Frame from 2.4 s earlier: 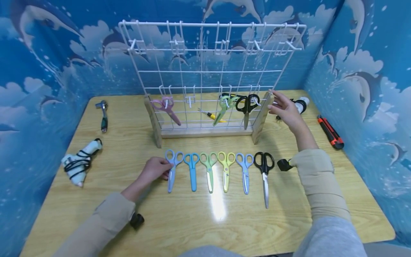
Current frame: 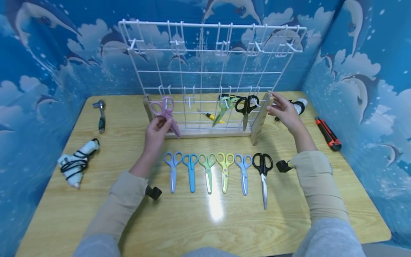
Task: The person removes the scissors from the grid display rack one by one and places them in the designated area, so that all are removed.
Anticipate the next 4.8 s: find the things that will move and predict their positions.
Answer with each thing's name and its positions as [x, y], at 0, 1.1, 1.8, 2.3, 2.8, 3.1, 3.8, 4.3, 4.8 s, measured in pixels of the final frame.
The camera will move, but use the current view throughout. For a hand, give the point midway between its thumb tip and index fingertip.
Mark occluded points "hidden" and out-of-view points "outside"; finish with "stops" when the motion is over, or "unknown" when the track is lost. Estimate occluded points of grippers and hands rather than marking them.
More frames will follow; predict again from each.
pink scissors: [168, 116] [149, 158] [151, 167] [154, 167] [156, 160] stops
left hand: [168, 119] [149, 157] [149, 169] [152, 169] [161, 156] [194, 135] [221, 111] stops

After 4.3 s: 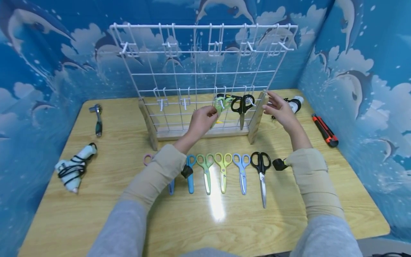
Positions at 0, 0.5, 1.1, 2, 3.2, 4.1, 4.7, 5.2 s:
light green scissors: [220, 109] [218, 109] [203, 123] [126, 163] [132, 170] stops
left hand: [218, 113] [216, 114] [201, 126] [123, 161] [128, 168] [205, 137] [240, 119] [244, 123]

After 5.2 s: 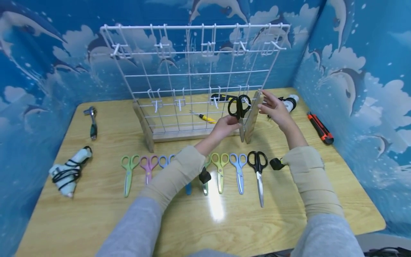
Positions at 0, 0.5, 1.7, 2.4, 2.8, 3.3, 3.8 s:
black-handled scissors: [240, 117] [240, 121] [158, 141] [94, 167] [98, 171] [104, 170] [106, 170]
left hand: [240, 123] [240, 125] [155, 146] [90, 165] [93, 171] [100, 173] [101, 174]

